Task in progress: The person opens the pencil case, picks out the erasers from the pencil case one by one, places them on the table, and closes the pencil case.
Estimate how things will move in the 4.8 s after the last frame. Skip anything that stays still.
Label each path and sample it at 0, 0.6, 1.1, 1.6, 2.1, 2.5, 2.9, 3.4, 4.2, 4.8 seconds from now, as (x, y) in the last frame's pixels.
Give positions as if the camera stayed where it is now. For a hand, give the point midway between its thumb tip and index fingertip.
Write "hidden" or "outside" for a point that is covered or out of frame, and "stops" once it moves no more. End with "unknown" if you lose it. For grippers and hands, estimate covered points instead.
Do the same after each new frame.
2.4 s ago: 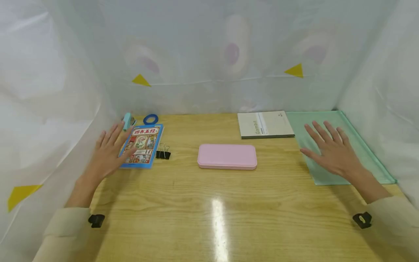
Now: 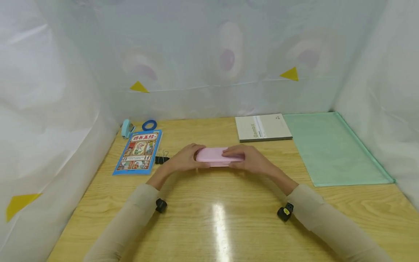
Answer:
right hand: (228, 160) (229, 156) (229, 154) (230, 154) (233, 148) (245, 150) (253, 134) (254, 135) (254, 143) (244, 156)

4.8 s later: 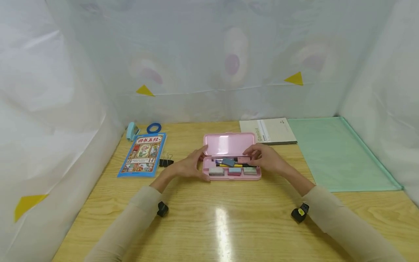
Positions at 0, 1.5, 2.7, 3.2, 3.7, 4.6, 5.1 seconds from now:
light pink eraser: (244, 160) (267, 149) hidden (268, 152) stops
dark blue eraser: (228, 162) (228, 162) (228, 162) (228, 162) (227, 162) (267, 148) (287, 151)
right hand: (248, 159) (270, 150) (245, 157) (231, 162) (229, 163) (269, 149) (290, 150)

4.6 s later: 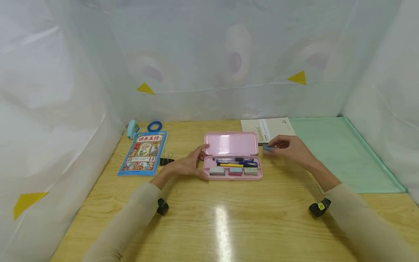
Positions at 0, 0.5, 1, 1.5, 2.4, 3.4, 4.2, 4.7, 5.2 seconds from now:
dark blue eraser: (268, 148) (289, 150) stops
pale green eraser: (251, 170) (251, 170) (251, 170) (251, 170) (252, 171) (274, 159) (272, 162) stops
right hand: (271, 149) (292, 150) (277, 153) (258, 167) (255, 172) (277, 159) (269, 160) (257, 175) (257, 175)

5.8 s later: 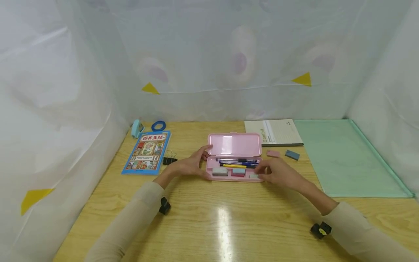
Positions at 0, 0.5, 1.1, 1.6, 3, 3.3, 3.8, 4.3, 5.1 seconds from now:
pale green eraser: (255, 176) (256, 175) (284, 163) (293, 165) stops
light blue eraser: (238, 171) (238, 171) (238, 171) (238, 171) (238, 171) (239, 171) (239, 172) (250, 164) (277, 170)
right hand: (259, 176) (260, 173) (288, 161) (297, 163) (242, 172) (241, 173) (241, 174) (254, 167) (280, 172)

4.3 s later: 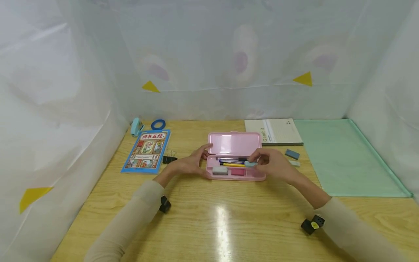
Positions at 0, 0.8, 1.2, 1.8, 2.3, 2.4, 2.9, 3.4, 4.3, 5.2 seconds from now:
light blue eraser: (251, 164) (277, 170) stops
dark pink eraser: (238, 172) (238, 172) (238, 172) (238, 172) (238, 172) (238, 172) (237, 174) (236, 174) (274, 164) (295, 173)
right hand: (254, 166) (280, 171) (280, 169) (258, 170) (243, 177) (243, 178) (241, 178) (239, 173) (275, 163) (299, 168)

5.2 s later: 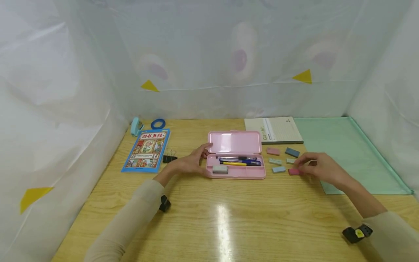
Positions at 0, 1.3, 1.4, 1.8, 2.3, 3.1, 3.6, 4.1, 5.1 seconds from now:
white eraser: (220, 169) (220, 169) (220, 169) (220, 168) (222, 169) (271, 170) (278, 179) (280, 179) (283, 178)
right hand: (299, 166) (233, 166) (229, 167) (224, 169) (228, 171) (276, 170) (282, 178) (283, 173) (228, 176)

